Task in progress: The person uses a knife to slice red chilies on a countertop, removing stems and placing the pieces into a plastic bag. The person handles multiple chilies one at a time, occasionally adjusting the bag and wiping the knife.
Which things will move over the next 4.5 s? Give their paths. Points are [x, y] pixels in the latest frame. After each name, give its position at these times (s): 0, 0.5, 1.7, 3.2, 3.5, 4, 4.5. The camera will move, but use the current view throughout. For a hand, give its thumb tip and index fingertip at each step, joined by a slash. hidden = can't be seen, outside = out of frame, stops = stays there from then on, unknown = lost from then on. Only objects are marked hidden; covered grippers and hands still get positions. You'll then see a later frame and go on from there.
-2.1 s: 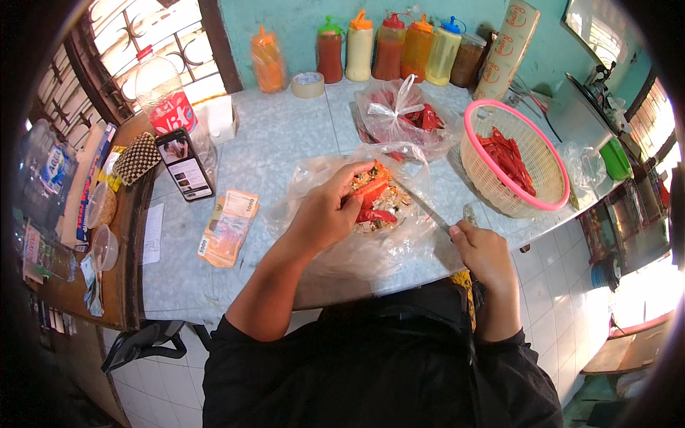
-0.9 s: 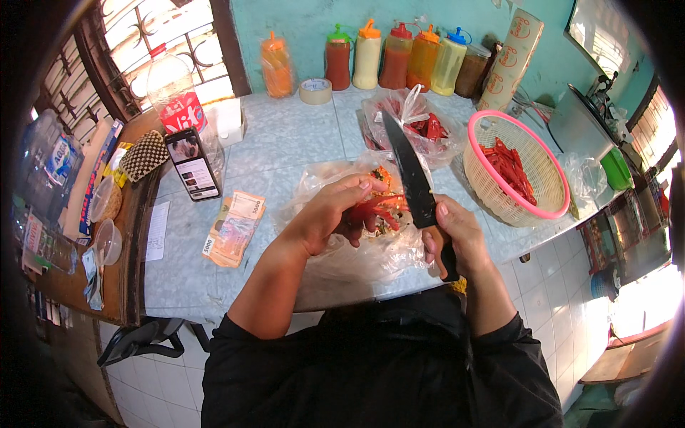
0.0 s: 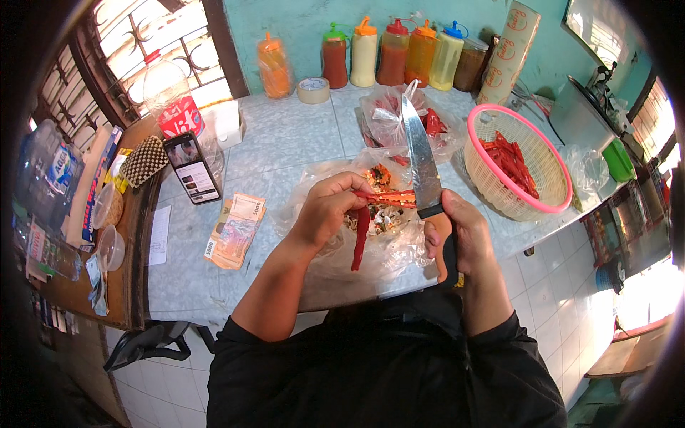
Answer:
kitchen knife with black and orange handle: [427, 193] [427, 188] [437, 240] [436, 250] [442, 238] [430, 242] [426, 242]
split red chili: [372, 202] [379, 208] [380, 206] [383, 214] [382, 212] stops
left hand: [358, 198]/[371, 195] [374, 211]/[379, 211] [375, 207]/[380, 208] [374, 208]/[378, 208] [372, 209]/[377, 208] [372, 207]/[373, 209] [372, 208]/[375, 216]
right hand: [448, 192]/[425, 204] [446, 184]/[429, 198] [463, 254]/[463, 254] [458, 260]/[461, 260] [460, 253]/[463, 255] [453, 256]/[457, 257] [448, 255]/[451, 257]

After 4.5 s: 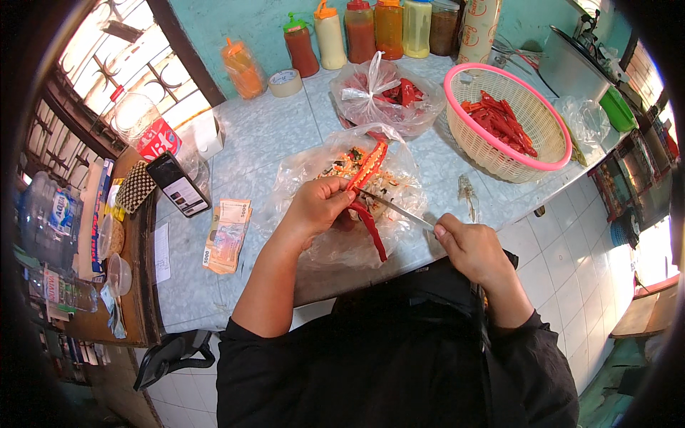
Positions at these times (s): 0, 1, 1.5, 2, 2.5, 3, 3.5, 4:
split red chili: [359, 193] [358, 203] [359, 210] [361, 217] [357, 217] [342, 208] [345, 212] [346, 213]
left hand: [352, 192]/[358, 200] [353, 194]/[362, 199] [355, 198]/[363, 203] [361, 206]/[364, 214] [357, 209]/[357, 218] [339, 200]/[344, 206] [341, 204]/[348, 209] [342, 205]/[350, 211]
right hand: [440, 231]/[445, 231] [438, 228]/[442, 230] [437, 226]/[441, 229] [436, 214]/[441, 216] [435, 213]/[438, 215] [442, 218]/[444, 224] stops

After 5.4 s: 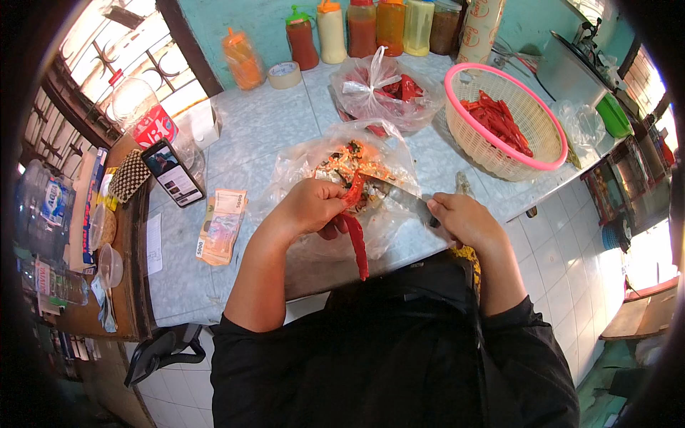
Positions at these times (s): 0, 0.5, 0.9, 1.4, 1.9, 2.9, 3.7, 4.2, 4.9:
kitchen knife with black and orange handle: [415, 198] [416, 201] [404, 218] [414, 204] [415, 205] [411, 200] [444, 191] [471, 180] [464, 179]
split red chili: [351, 212] [327, 210] [333, 207] [332, 203] [330, 201] [298, 188] hidden hidden hidden
left hand: [344, 204]/[350, 212] [318, 204]/[324, 211] [320, 202]/[329, 207] [321, 199]/[328, 205] [321, 194]/[328, 197] [295, 178]/[303, 184] [397, 62]/[391, 54] [399, 97]/[386, 91] [396, 64]/[393, 69]
right hand: [434, 202]/[433, 209] [431, 203]/[432, 216] [431, 216]/[434, 220] [439, 207]/[442, 214] [440, 211]/[445, 218] [433, 202]/[436, 216] [465, 196]/[453, 210] [491, 187]/[466, 199] [485, 184]/[462, 196]

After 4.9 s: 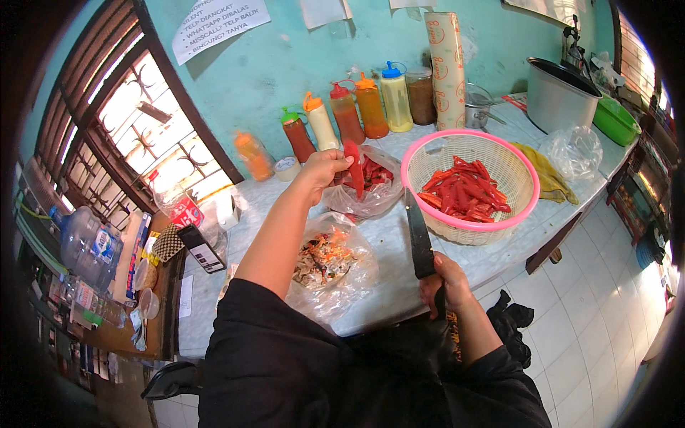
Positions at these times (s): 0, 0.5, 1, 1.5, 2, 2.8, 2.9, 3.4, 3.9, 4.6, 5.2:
kitchen knife with black and orange handle: [422, 251] [412, 254] [343, 265] [329, 252] [331, 255] [331, 264] [333, 265] [344, 255] [344, 263] [345, 240] [354, 238]
long red chili with stem: [354, 168] [318, 223] [324, 266] [317, 251] [320, 257] [327, 264] [325, 265] [328, 265] [330, 274] [315, 265] [309, 261]
left hand: [354, 159]/[353, 163] [316, 227]/[320, 222] [316, 273]/[323, 272] [320, 259]/[326, 248] [325, 261]/[329, 251] [333, 269]/[339, 260] [332, 270]/[338, 259] [336, 269]/[337, 264] [328, 277]/[335, 280] [313, 250]/[334, 256] [308, 242]/[324, 242]
right hand: [440, 255]/[424, 267] [427, 260]/[420, 273] [354, 272]/[349, 258] [331, 261]/[333, 241] [333, 274]/[336, 246] [331, 281]/[339, 249] [338, 285]/[340, 253] [349, 266]/[346, 257] [356, 264]/[340, 270] [347, 244]/[350, 245] [356, 245]/[362, 245]

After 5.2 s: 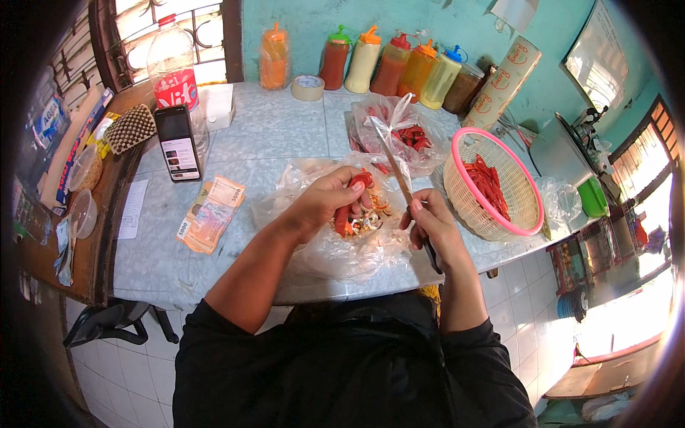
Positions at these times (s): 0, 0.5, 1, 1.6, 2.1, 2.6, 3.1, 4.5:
kitchen knife with black and orange handle: [407, 195] [453, 235] [450, 242] [449, 237] [446, 222] [463, 241] [466, 246] [440, 247]
long red chili with stem: [349, 203] [364, 210] [369, 213] [369, 207] [386, 216] [384, 213] [374, 231] [375, 236]
left hand: [361, 180]/[371, 186] [372, 194]/[384, 199] [380, 224]/[388, 215] [379, 212]/[383, 207] [387, 227]/[391, 218] [381, 222]/[386, 207] [375, 237]/[379, 229] [378, 245]/[384, 223]
right hand: [414, 203]/[409, 204] [464, 257]/[482, 236] [460, 261]/[475, 243] [455, 255]/[472, 238] [445, 246]/[463, 230] [466, 257]/[489, 233] [479, 258]/[493, 228] [449, 258]/[460, 232]

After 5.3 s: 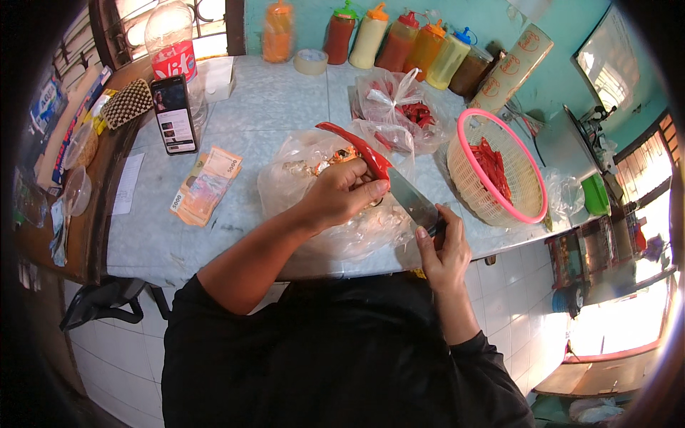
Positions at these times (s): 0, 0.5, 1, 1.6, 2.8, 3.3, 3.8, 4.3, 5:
kitchen knife with black and orange handle: [420, 209] [425, 219] [423, 220] [424, 212] [420, 224] [427, 219] [433, 208] [422, 214] [411, 226]
long red chili with stem: [359, 144] [364, 152] [368, 154] [370, 178] [368, 161] [375, 178] [381, 185] [368, 184] [357, 177]
left hand: [386, 186]/[387, 183] [382, 196]/[383, 192] [377, 195]/[381, 194] [369, 227]/[377, 221] [362, 202]/[355, 196] [359, 214]/[358, 205] [358, 225]/[354, 217] [363, 174]/[369, 159] [351, 155]/[358, 152]
right hand: [421, 229]/[440, 208] [424, 239]/[443, 218] [426, 239]/[443, 222] [430, 232]/[445, 212] [435, 241]/[419, 229] [432, 241]/[449, 209] [436, 230]/[455, 198] [426, 236]/[443, 205] [419, 245]/[429, 228]

